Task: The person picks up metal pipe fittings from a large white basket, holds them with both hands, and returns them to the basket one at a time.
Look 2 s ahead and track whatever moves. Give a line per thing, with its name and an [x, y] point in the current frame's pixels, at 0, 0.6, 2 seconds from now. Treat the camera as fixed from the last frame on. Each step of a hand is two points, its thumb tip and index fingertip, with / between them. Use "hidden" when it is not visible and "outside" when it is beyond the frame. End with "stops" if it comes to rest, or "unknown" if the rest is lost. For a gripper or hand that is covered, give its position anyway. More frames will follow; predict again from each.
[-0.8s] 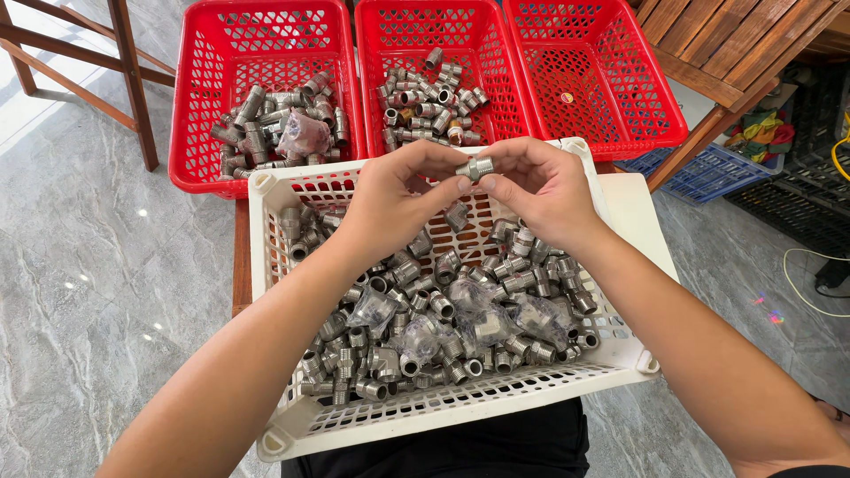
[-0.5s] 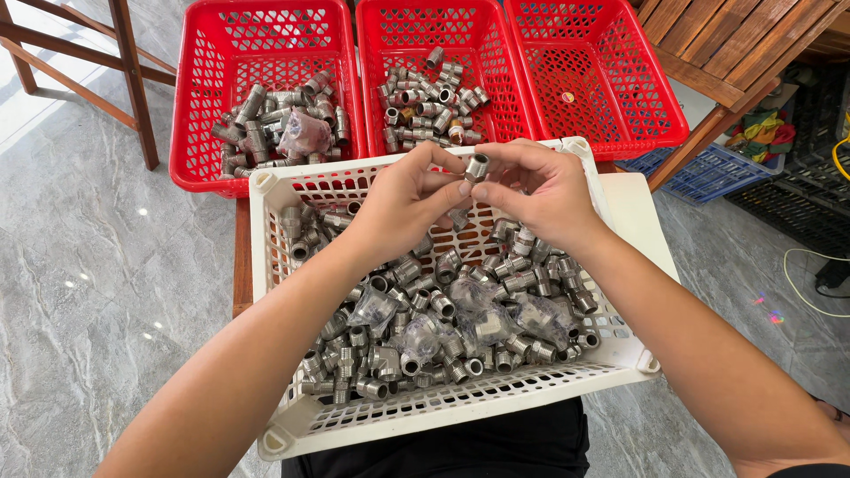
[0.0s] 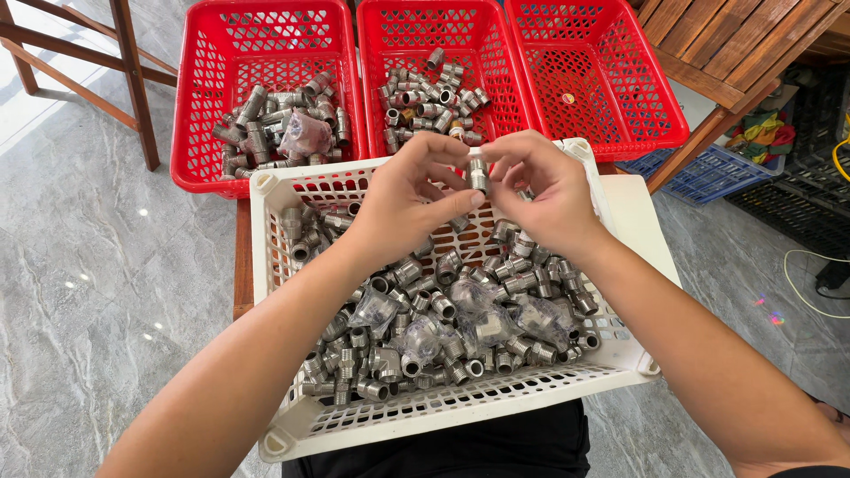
left hand: [482, 200]/[466, 154] [483, 192]/[480, 173] [484, 190]/[485, 173]
right hand: [483, 179]/[477, 153] [471, 197]/[477, 169] [471, 201]/[478, 170]

